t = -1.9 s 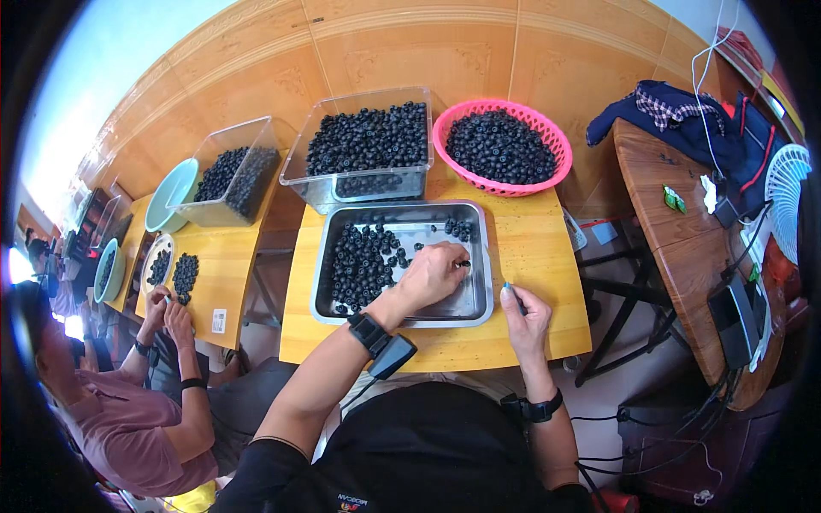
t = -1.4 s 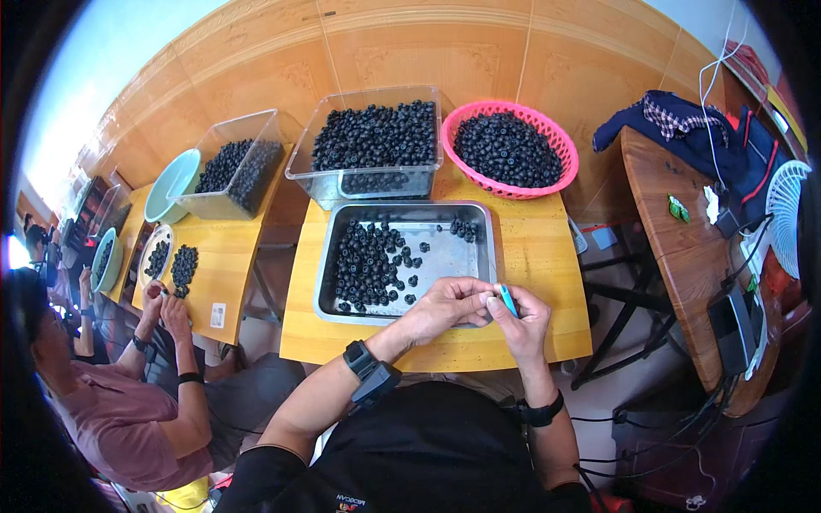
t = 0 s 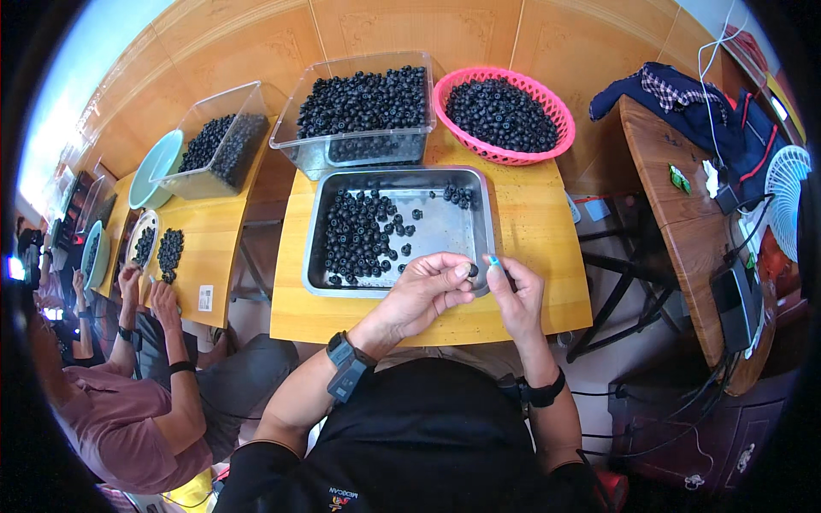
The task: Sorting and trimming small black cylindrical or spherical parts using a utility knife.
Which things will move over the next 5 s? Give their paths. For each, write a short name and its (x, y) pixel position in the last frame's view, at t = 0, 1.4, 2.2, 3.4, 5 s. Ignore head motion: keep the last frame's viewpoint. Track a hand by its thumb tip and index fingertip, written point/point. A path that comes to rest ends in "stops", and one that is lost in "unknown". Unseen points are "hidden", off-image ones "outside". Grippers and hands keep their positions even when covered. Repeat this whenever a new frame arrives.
small knife with teal handle: (494, 260) (494, 261) (507, 258) (500, 261) (471, 274)
small black round part: (472, 271) (415, 255) hidden hidden hidden
left hand: (460, 271)/(471, 266) (412, 257)/(413, 254) (451, 216)/(453, 203) (451, 234)/(453, 232) (436, 254)/(447, 249)
right hand: (489, 269)/(484, 262) (496, 272)/(497, 261) (510, 269)/(506, 262) (502, 272)/(501, 266) (474, 285)/(481, 272)

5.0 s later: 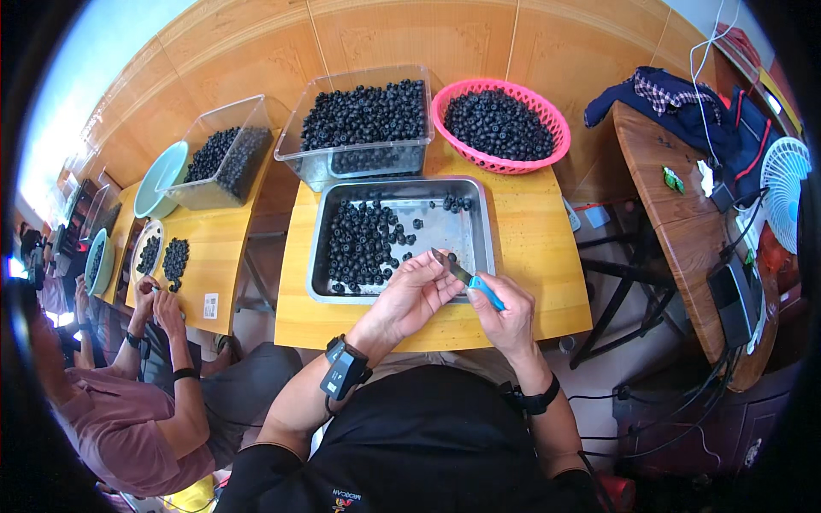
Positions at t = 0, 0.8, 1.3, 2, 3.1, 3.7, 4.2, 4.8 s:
small knife with teal handle: (471, 280) (507, 259) (505, 263) (503, 265) (509, 264) (505, 265) (479, 268) (477, 275)
small black round part: (450, 259) (433, 265) (390, 239) hidden hidden hidden hidden hidden
left hand: (437, 260)/(447, 256) (422, 261)/(430, 261) (389, 244)/(386, 236) (447, 213)/(448, 206) (457, 245)/(457, 237) (443, 235)/(446, 232) (437, 245)/(442, 240) (443, 252)/(450, 246)
right hand: (474, 290)/(480, 277) (508, 269)/(511, 264) (504, 271)/(506, 267) (504, 273)/(504, 270) (509, 271)/(507, 270) (505, 272)/(505, 270) (481, 277)/(484, 271) (478, 284)/(483, 272)

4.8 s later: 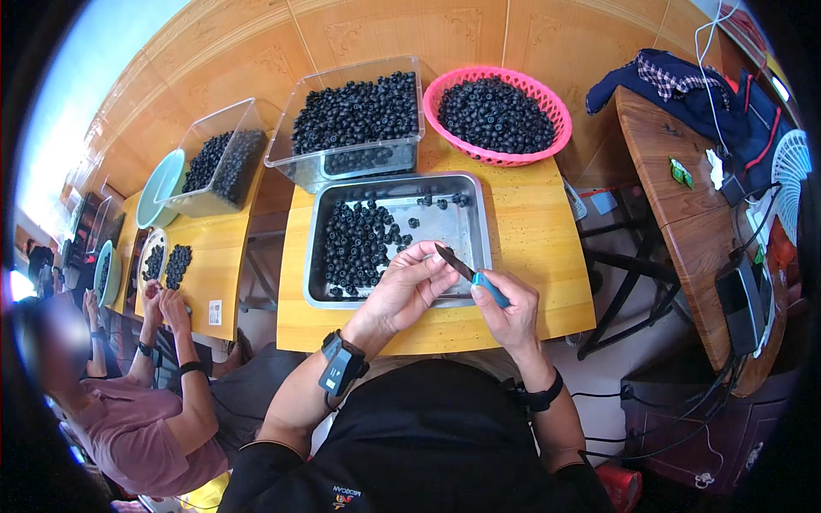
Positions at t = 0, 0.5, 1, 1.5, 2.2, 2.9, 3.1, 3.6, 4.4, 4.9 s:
small knife with teal handle: (473, 277) (496, 263) (498, 265) (506, 264) (503, 266) (503, 264) (502, 266) (481, 276) (506, 264) (501, 264)
small black round part: (448, 253) (453, 274) (438, 267) (405, 241) hidden hidden hidden hidden hidden hidden
small black round part: hidden hidden hidden hidden (443, 201) (454, 228) (452, 236) (456, 247) (444, 256) (405, 251)
left hand: (437, 255)/(444, 249) (440, 272)/(447, 266) (429, 269)/(433, 262) (398, 251)/(397, 241) (436, 210)/(437, 198) (450, 232)/(454, 224) (444, 234)/(450, 228) (443, 248)/(453, 241) (434, 258)/(443, 250) (400, 254)/(398, 248)
right hand: (474, 288)/(480, 273) (494, 279)/(497, 269) (500, 275)/(501, 267) (507, 273)/(505, 268) (506, 275)/(504, 269) (503, 275)/(503, 269) (502, 277)/(503, 271) (482, 289)/(489, 276) (507, 273)/(509, 263) (500, 275)/(501, 266)

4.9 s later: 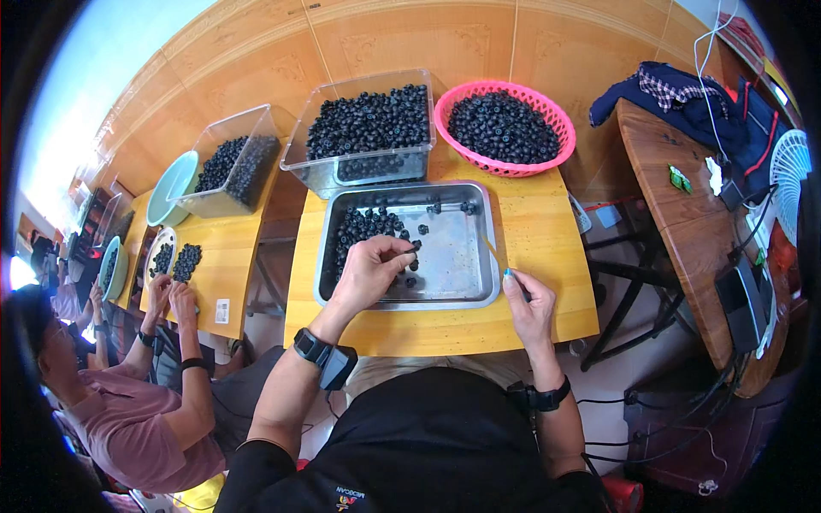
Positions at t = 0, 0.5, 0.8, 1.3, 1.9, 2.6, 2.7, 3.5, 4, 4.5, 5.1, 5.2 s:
small knife with teal handle: (507, 269) (506, 270) (500, 273) (501, 272) (504, 271) (487, 274) (487, 275) (479, 281) (500, 270) (477, 286) (498, 273) (500, 273)
small black round part: (436, 208) (436, 208) (439, 209) (444, 212) (454, 235) (467, 259) (468, 262) (460, 264) (449, 262) (448, 267) (436, 273) (421, 267)
left hand: (409, 257)/(408, 252) (416, 230)/(413, 221) (437, 211)/(433, 203) (442, 220)/(442, 209) (448, 236)/(452, 228) (454, 257)/(460, 252) (455, 260)/(460, 253) (449, 267)/(456, 262) (440, 263)/(447, 260) (438, 269)/(446, 263) (427, 274)/(431, 271) (416, 269)/(416, 266)
right hand: (505, 279)/(507, 271) (507, 279)/(507, 273) (503, 282)/(504, 275) (501, 282)/(503, 275) (505, 281)/(506, 275) (489, 286)/(490, 277) (489, 286)/(490, 278) (481, 291)/(484, 278) (500, 281)/(503, 271) (477, 297)/(482, 281) (499, 284)/(502, 273) (500, 284)/(502, 274)

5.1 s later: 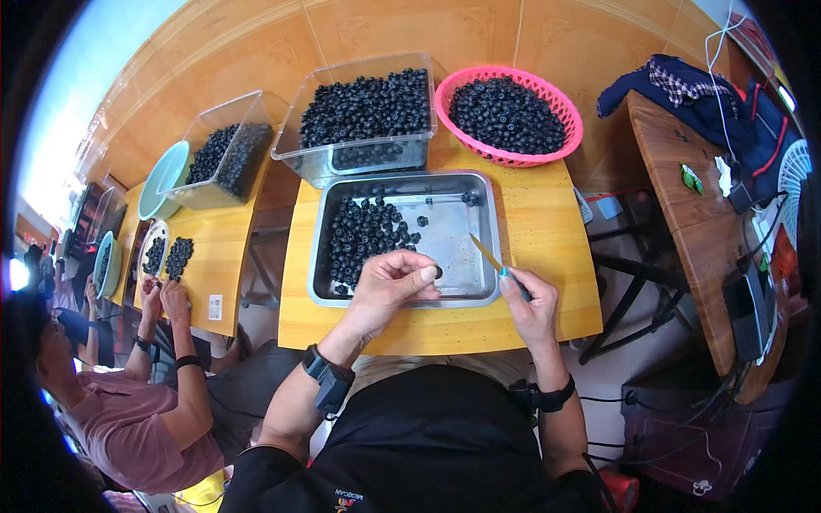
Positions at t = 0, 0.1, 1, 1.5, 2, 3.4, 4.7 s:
small knife with teal handle: (502, 269) (503, 270) (505, 267) (508, 266) (507, 267) (477, 283) (478, 280)
small black round part: (437, 272) (421, 264) hidden hidden hidden hidden hidden
small black round part: hidden hidden hidden (465, 207) (458, 240) (453, 263) (441, 274)
left hand: (428, 272)/(432, 267) (416, 265)/(416, 262) (466, 206)/(465, 195) (463, 214)/(464, 204) (453, 242)/(460, 231) (441, 268)/(451, 258) (428, 274)/(440, 267)
right hand: (503, 281)/(505, 270) (504, 281)/(506, 270) (507, 278)/(508, 270) (510, 276)/(509, 269) (508, 279)/(508, 271) (478, 298)/(483, 280) (480, 293)/(484, 277)

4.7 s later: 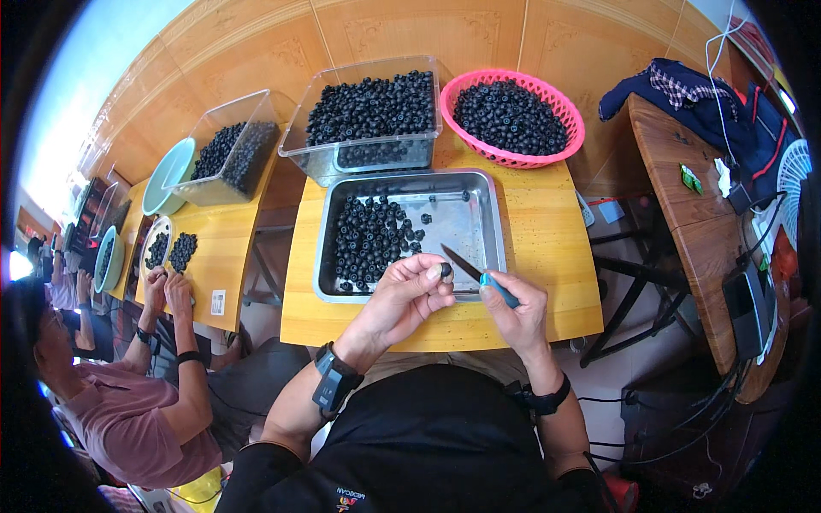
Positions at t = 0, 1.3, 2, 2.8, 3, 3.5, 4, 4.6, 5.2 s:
small knife with teal handle: (481, 277) (505, 266) (511, 264) (506, 265) (497, 270) (488, 278) (520, 247) (514, 244) (513, 225)
small black round part: (466, 196) (472, 196) (476, 214) (474, 246) (475, 253) (470, 259) (454, 269) (396, 222) hidden
left hand: (432, 269)/(444, 262) (463, 200)/(467, 192) (470, 225)/(472, 213) (460, 248)/(467, 238) (459, 252)/(468, 243) (456, 260)/(465, 253) (441, 269)/(449, 261) (393, 230)/(391, 220) (394, 262)/(393, 254)
right hand: (483, 289)/(487, 274) (509, 277)/(507, 271) (513, 274)/(510, 268) (508, 276)/(506, 269) (500, 282)/(500, 272) (493, 290)/(497, 274) (520, 258)/(525, 247) (518, 262)/(525, 247) (487, 258)/(492, 233)

